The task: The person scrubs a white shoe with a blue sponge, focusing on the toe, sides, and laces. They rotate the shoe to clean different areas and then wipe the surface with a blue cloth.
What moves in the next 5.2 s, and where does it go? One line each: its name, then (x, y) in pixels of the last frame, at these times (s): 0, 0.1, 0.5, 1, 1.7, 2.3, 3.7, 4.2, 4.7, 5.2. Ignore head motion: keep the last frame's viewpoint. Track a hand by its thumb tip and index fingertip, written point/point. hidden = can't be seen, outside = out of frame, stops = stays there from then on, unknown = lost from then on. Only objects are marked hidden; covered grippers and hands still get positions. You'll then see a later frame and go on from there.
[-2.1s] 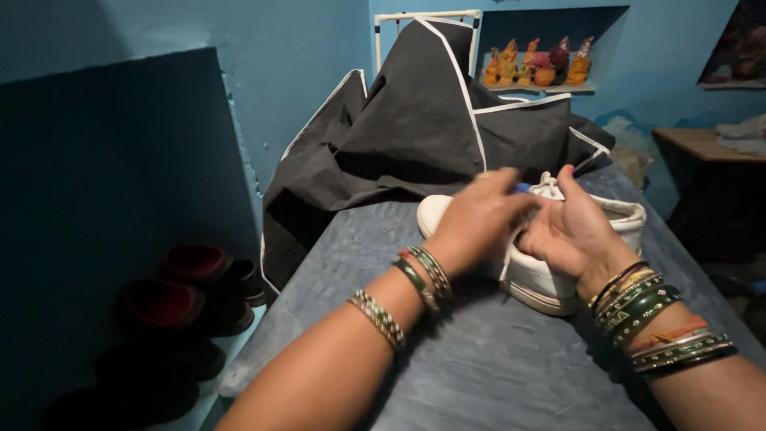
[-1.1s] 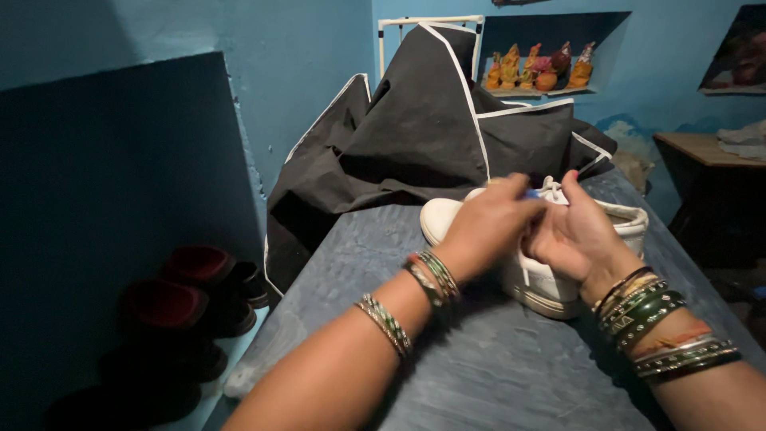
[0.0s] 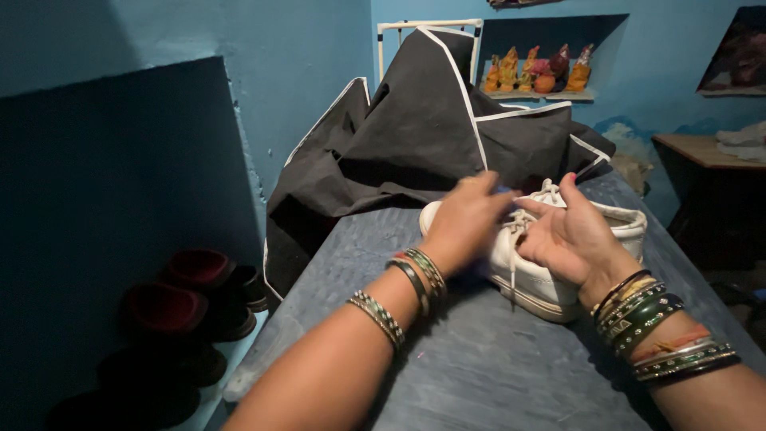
blue cloth: (498, 198) (450, 225) (496, 214) (505, 197) (448, 215) (477, 198) (438, 212) (452, 205) (461, 205) (471, 210)
left hand: (497, 217)/(506, 206) (451, 208)/(453, 204) (494, 210)/(498, 202) (501, 218)/(509, 209) (456, 207)/(456, 201) (484, 214)/(481, 210) (435, 200)/(433, 200) (452, 200)/(451, 196) (458, 206)/(463, 199) (475, 206)/(474, 201)

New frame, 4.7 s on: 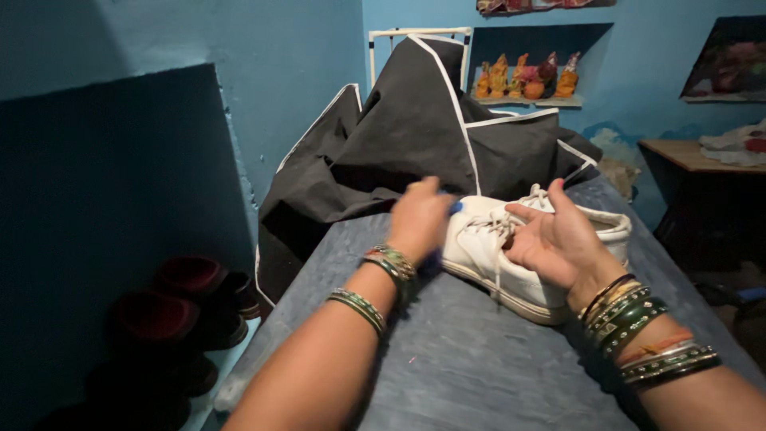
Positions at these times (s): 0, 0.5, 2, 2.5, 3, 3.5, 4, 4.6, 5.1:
white lace-up shoe: (494, 263) (495, 264) (541, 157) (526, 226) (494, 228) (502, 220) (504, 221) (494, 228) (497, 228)
blue cloth: (452, 208) (462, 213) (591, 204) (495, 178) (472, 174) (514, 180) (513, 180) (443, 171) (435, 171)
left hand: (449, 209)/(454, 202) (466, 209)/(465, 204) (575, 243)/(619, 213) (477, 178)/(493, 155) (472, 197)/(479, 184) (498, 208)/(509, 197) (504, 206)/(509, 199) (442, 192)/(443, 190) (443, 186)/(450, 179)
right hand: (557, 178)/(496, 204) (556, 180)/(499, 207) (595, 147)/(550, 166) (474, 260)/(470, 208) (506, 200)/(500, 177) (534, 197)/(516, 180) (537, 190)/(516, 174) (539, 184)/(510, 175) (554, 182)/(519, 175)

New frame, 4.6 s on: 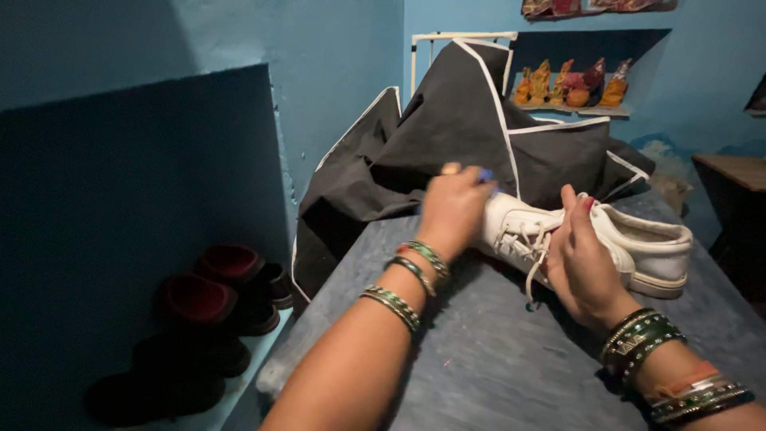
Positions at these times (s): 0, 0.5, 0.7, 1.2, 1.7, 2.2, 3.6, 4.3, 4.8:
white lace-up shoe: (535, 239) (538, 239) (532, 240) (549, 243) (522, 251) (554, 262) (547, 255) (545, 266) (544, 271)
blue cloth: (485, 178) (476, 178) (512, 179) (539, 182) (500, 190) (593, 223) (471, 189) (542, 212) (551, 207)
left hand: (483, 199)/(484, 197) (483, 194)/(491, 187) (517, 206)/(530, 190) (535, 213)/(552, 195) (504, 216)/(517, 197) (565, 238)/(585, 206) (477, 199)/(475, 203) (524, 234)/(529, 230) (537, 234)/(548, 221)
right hand: (588, 198)/(555, 187) (605, 197)/(565, 186) (636, 188)/(559, 188) (677, 181)/(563, 188) (532, 288)/(527, 214) (583, 218)/(571, 193) (588, 215)/(575, 208) (563, 215)/(555, 201) (572, 211)/(566, 203)

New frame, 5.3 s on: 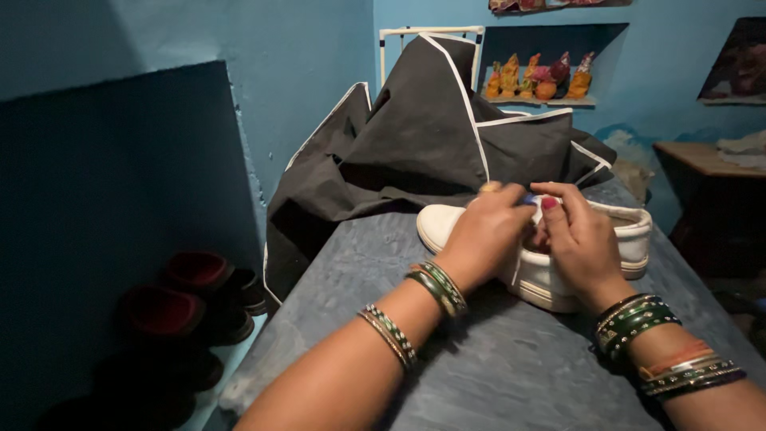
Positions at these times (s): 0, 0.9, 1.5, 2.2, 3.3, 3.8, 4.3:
white lace-up shoe: (521, 261) (512, 262) (514, 263) (498, 251) (501, 256) (484, 246) (479, 246)
blue cloth: (527, 200) (506, 205) (473, 207) (441, 208) (587, 214) (575, 226) (566, 245)
left hand: (517, 231)/(517, 229) (506, 229)/(503, 227) (508, 229)/(516, 224) (431, 206)/(428, 206) (548, 250)/(557, 181) (552, 276)/(549, 248) (544, 276)/(553, 251)
right hand: (543, 199)/(534, 189) (521, 215)/(520, 203) (540, 202)/(534, 205) (547, 201)/(536, 192) (594, 185)/(612, 150) (570, 243)/(588, 219) (580, 232)/(575, 225)

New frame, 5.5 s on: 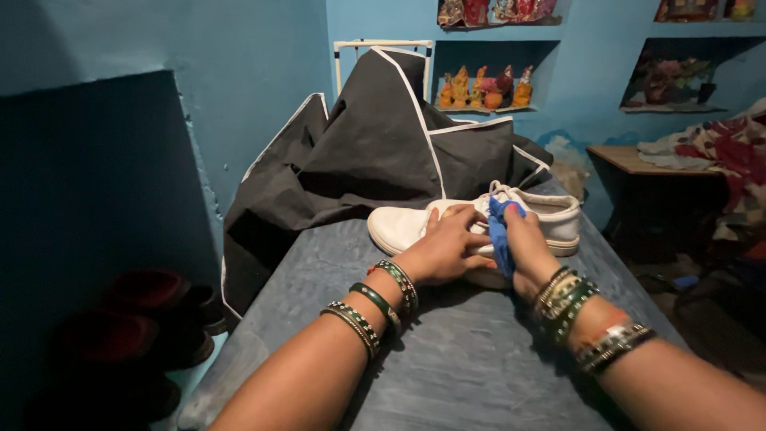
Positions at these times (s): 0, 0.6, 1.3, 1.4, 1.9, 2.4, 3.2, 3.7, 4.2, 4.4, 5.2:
white lace-up shoe: (437, 242) (433, 238) (480, 242) (475, 238) (481, 242) (488, 242) (472, 242) (477, 240) (475, 238) stops
blue cloth: (502, 233) (490, 222) (471, 211) (427, 193) (429, 189) (439, 195) (507, 228) (508, 238) (513, 237) (412, 191) (513, 237)
left hand: (493, 270)/(493, 249) (488, 235)/(482, 170) (456, 222)/(470, 194) (421, 202)/(430, 177) (433, 206)/(424, 183) (437, 209)/(432, 186) (493, 243)/(500, 213) (493, 246)/(507, 220) (500, 245)/(503, 216) (414, 206)/(412, 182) (492, 256)/(492, 223)
right hand: (511, 206)/(501, 210) (504, 182)/(482, 180) (504, 234)/(503, 231) (505, 232)/(505, 237) (532, 200)/(508, 228) (544, 197)/(519, 223) (527, 207)/(513, 227) (542, 200)/(518, 231) (517, 217)/(523, 219) (527, 206)/(512, 230) (523, 207)/(508, 225)

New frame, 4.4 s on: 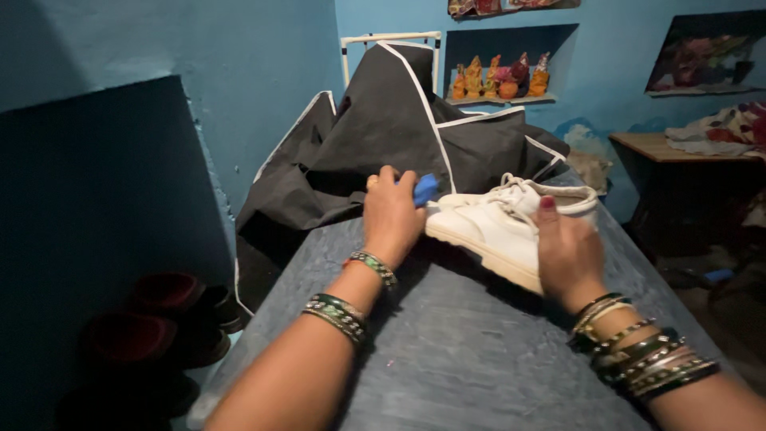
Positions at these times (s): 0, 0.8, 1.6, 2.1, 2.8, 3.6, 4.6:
blue cloth: (425, 189) (532, 237) (451, 200) (441, 200) (550, 252) (429, 196) (414, 194)
left hand: (428, 206)/(426, 180) (510, 256)/(510, 222) (458, 211)/(445, 195) (446, 202)/(434, 193) (523, 256)/(525, 222) (424, 204)/(420, 193) (417, 205)/(413, 189)
right hand: (547, 204)/(532, 229) (544, 205)/(527, 224) (546, 200)/(529, 224) (547, 203)/(529, 221) (529, 217)/(529, 223) (537, 207)/(525, 228) (545, 203)/(527, 224)

